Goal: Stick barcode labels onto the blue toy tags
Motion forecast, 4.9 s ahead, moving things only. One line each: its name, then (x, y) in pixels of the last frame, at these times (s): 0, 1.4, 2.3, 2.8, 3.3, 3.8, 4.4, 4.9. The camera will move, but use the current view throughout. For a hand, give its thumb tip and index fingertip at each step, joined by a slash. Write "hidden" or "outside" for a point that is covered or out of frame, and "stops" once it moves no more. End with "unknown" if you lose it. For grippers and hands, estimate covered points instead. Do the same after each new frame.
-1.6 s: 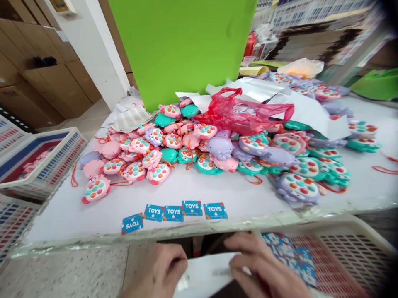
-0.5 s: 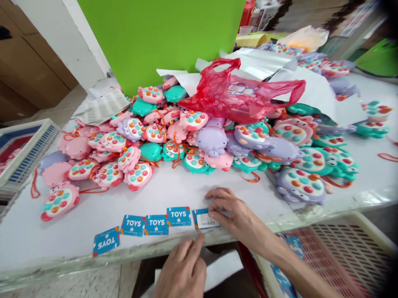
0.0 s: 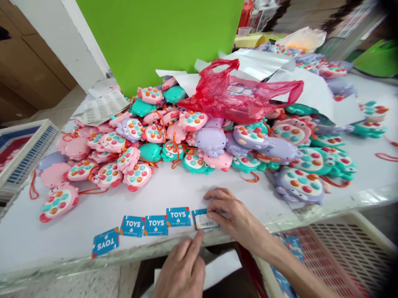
blue TOYS tag: (205, 219) (205, 219) (221, 213) stops
white label backing sheet: (220, 268) (214, 262) (206, 278) outside outside outside outside (184, 273)
white barcode label: (206, 221) (207, 218) (222, 214) stops
white barcode label: hidden hidden hidden outside (175, 292) (179, 288) (184, 272) (177, 220)
white barcode label: hidden hidden hidden outside (154, 296) (154, 293) (155, 287) hidden
left hand: (194, 263)/(200, 272) (190, 263)/(202, 262) (176, 281)/outside (146, 291)/outside (156, 275)/outside (153, 272)/(151, 289) (155, 272)/(155, 295) (162, 262)/(170, 268)
right hand: (208, 210)/(209, 220) (200, 202)/(201, 184) (224, 225)/(215, 208) (200, 283)/(194, 287) (182, 289)/(168, 281) (193, 288)/(182, 277) (195, 261)/(194, 265) (182, 212)/(180, 219)

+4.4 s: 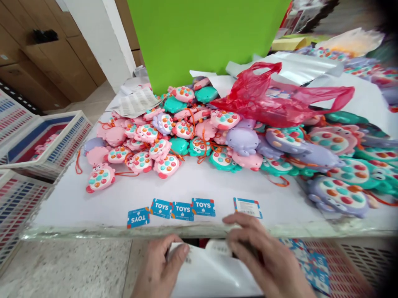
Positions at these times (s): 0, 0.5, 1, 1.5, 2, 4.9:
blue TOYS tag: (203, 207) (203, 207) (203, 207) (203, 207) (203, 207) (246, 209)
white label backing sheet: (208, 275) (213, 252) (211, 248) (211, 248) (213, 249) hidden
white barcode label: (219, 248) (204, 207) (204, 208) (204, 208) (204, 208) (248, 210)
left hand: (188, 245)/(186, 264) (192, 240)/(199, 246) (193, 236)/(199, 241) stops
right hand: (230, 239)/(228, 244) (209, 201)/(207, 207) (208, 202)/(206, 208) (208, 201)/(206, 207) (208, 202)/(206, 208) (260, 218)/(244, 198)

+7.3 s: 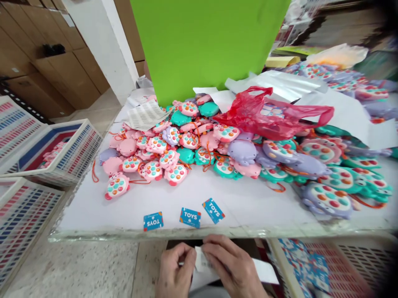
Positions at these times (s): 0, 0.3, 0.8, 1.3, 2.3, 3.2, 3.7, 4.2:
white label backing sheet: (204, 270) (202, 271) (201, 273) (197, 267) (199, 269) (198, 272) (209, 258) (230, 262)
white barcode label: (203, 260) (201, 260) (199, 263) (197, 258) (199, 256) (199, 260) (219, 220) (237, 224)
left hand: (195, 249)/(196, 268) (195, 250)/(196, 267) (193, 247)/(195, 265) (186, 242)/(187, 261) (189, 245)/(191, 264) (190, 246)/(186, 255) (185, 244)/(194, 235) (212, 246)/(216, 228)
right hand: (209, 253)/(201, 254) (203, 252)/(196, 254) (200, 253)/(193, 256) (207, 258)/(206, 260) (209, 252)/(203, 245) (214, 266)/(208, 268) (227, 220)/(228, 225) (245, 226)/(242, 223)

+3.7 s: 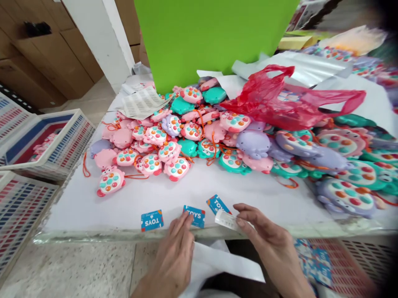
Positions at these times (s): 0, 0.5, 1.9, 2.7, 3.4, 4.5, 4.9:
white label backing sheet: (215, 263) (239, 268) (236, 276) (225, 267) (226, 264) stops
white barcode label: (226, 220) (247, 225) (244, 223) (224, 214) stops
left hand: (187, 247)/(197, 236) (218, 249)/(222, 228) (225, 267)/(220, 235) (204, 255)/(217, 251) (206, 249)/(215, 247) (200, 249)/(214, 249) (201, 251)/(214, 249)
right hand: (237, 221)/(237, 226) (257, 228)/(252, 223) (251, 217)/(245, 224) (232, 208)/(229, 213) stops

